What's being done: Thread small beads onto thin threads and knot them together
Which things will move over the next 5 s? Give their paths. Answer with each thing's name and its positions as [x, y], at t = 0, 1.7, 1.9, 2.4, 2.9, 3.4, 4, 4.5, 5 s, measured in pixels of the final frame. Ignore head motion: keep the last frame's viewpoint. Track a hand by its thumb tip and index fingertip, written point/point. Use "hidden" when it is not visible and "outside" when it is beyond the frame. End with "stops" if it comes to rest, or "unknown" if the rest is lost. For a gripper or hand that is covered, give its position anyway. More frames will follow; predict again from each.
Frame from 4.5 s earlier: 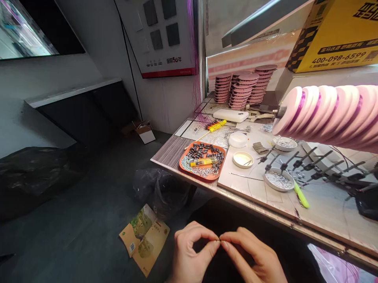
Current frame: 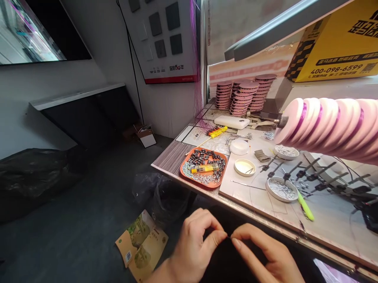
thin purple thread: [229, 237] hidden hidden [235, 234] [239, 229] [242, 200] [242, 199] hidden hidden
small silver bead: hidden hidden [229, 224] [231, 233] hidden hidden hidden hidden hidden
left hand: [225, 226]/[220, 236] [220, 192]/[219, 197] [233, 227]/[221, 221] [229, 233]/[215, 239] [231, 240]/[241, 249] [237, 231]/[244, 232] [231, 229]/[237, 235] [231, 228]/[252, 210] [233, 218]/[249, 194]

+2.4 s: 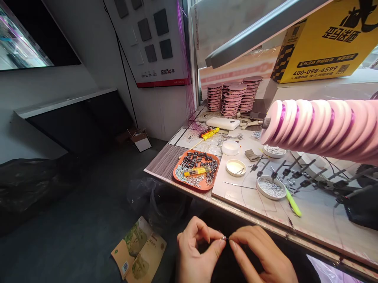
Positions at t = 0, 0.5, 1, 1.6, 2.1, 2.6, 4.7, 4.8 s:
thin purple thread: [228, 238] [231, 232] [234, 202] [235, 201] hidden hidden [249, 217] [249, 219]
left hand: [222, 238]/[208, 245] [225, 245]/[234, 254] [231, 234]/[237, 235] [226, 232]/[232, 238] [226, 231]/[244, 212] [227, 221]/[240, 196] [248, 220]/[246, 221] [248, 218]/[244, 220]

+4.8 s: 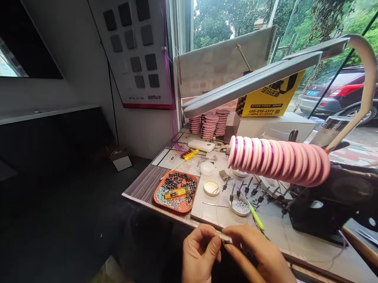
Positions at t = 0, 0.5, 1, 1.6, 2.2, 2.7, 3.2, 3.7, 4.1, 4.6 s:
thin purple thread: [223, 241] [224, 240] [223, 250] [223, 252] [224, 251] [222, 252] [222, 252] [222, 253] [229, 252] [229, 253]
left hand: [221, 239]/[220, 243] [223, 238]/[219, 241] [220, 249]/[219, 240] [224, 251]/[228, 266] [223, 257]/[225, 269] [221, 266]/[222, 278] [226, 273]/outside [226, 275]/outside [222, 273]/[225, 270] [233, 282]/outside
right hand: [230, 243]/[224, 243] [233, 241]/[230, 250] [225, 249]/[226, 263] [225, 249]/[229, 267] [229, 257]/[223, 251] [222, 262]/[219, 265] [221, 263]/[222, 273] [224, 265]/[221, 272] [227, 267]/[227, 275] [228, 271]/[229, 277]

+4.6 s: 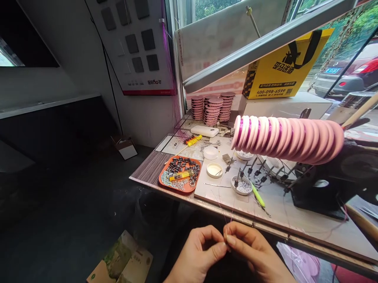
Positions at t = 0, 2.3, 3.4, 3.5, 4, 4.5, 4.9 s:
thin purple thread: [228, 224] [257, 228] [263, 230] [258, 231] [244, 214] [264, 228] [277, 242]
left hand: [231, 245]/[227, 255] [262, 237]/[261, 246] [255, 237]/[260, 247] [255, 236]/[255, 245] [244, 223]/[253, 232] [256, 238]/[261, 247] [281, 253]/[264, 258]
right hand: [227, 237]/[228, 243] [269, 242]/[256, 222] unknown

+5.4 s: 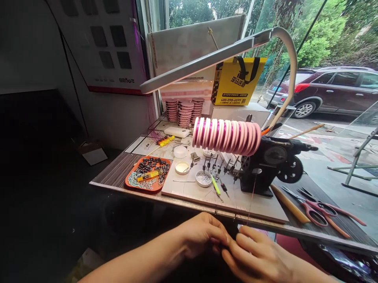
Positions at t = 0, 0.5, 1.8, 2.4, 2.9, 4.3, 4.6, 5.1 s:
thin purple thread: [233, 238] [241, 243] [248, 251] [235, 234] [223, 214] [220, 226] [220, 227] [225, 235]
left hand: [229, 245]/[227, 243] [235, 249]/[235, 246] [245, 254]/[240, 252] [237, 242]/[233, 249] [225, 226]/[227, 236] [225, 229]/[220, 233] [220, 233]/[217, 235] [221, 240]/[216, 238]
right hand: [234, 256]/[222, 256] [252, 266]/[235, 270] [258, 272]/[245, 279] [236, 267]/[236, 280] [223, 204]/[223, 211] [224, 223]/[226, 234] [228, 224]/[223, 231] [229, 247]/[220, 246]

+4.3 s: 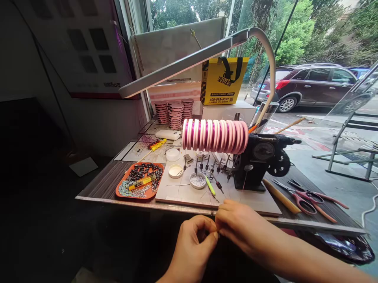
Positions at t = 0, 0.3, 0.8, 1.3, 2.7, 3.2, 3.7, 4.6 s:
thin purple thread: [217, 230] [217, 231] [223, 239] [219, 236] [217, 234] [212, 226] [215, 234] [203, 239]
left hand: [222, 233]/[218, 238] [218, 237]/[215, 240] [219, 245]/[214, 244] [217, 240]/[214, 238] [215, 240]/[212, 241] [208, 237]/[217, 244] [211, 241]/[208, 242] [208, 241]/[205, 240]
right hand: [221, 226]/[223, 237] [226, 226]/[220, 235] [227, 252]/[218, 252] [222, 254]/[222, 258] [217, 255]/[211, 257] [206, 213]/[209, 221] [211, 254]/[206, 259] [203, 245]/[211, 261]

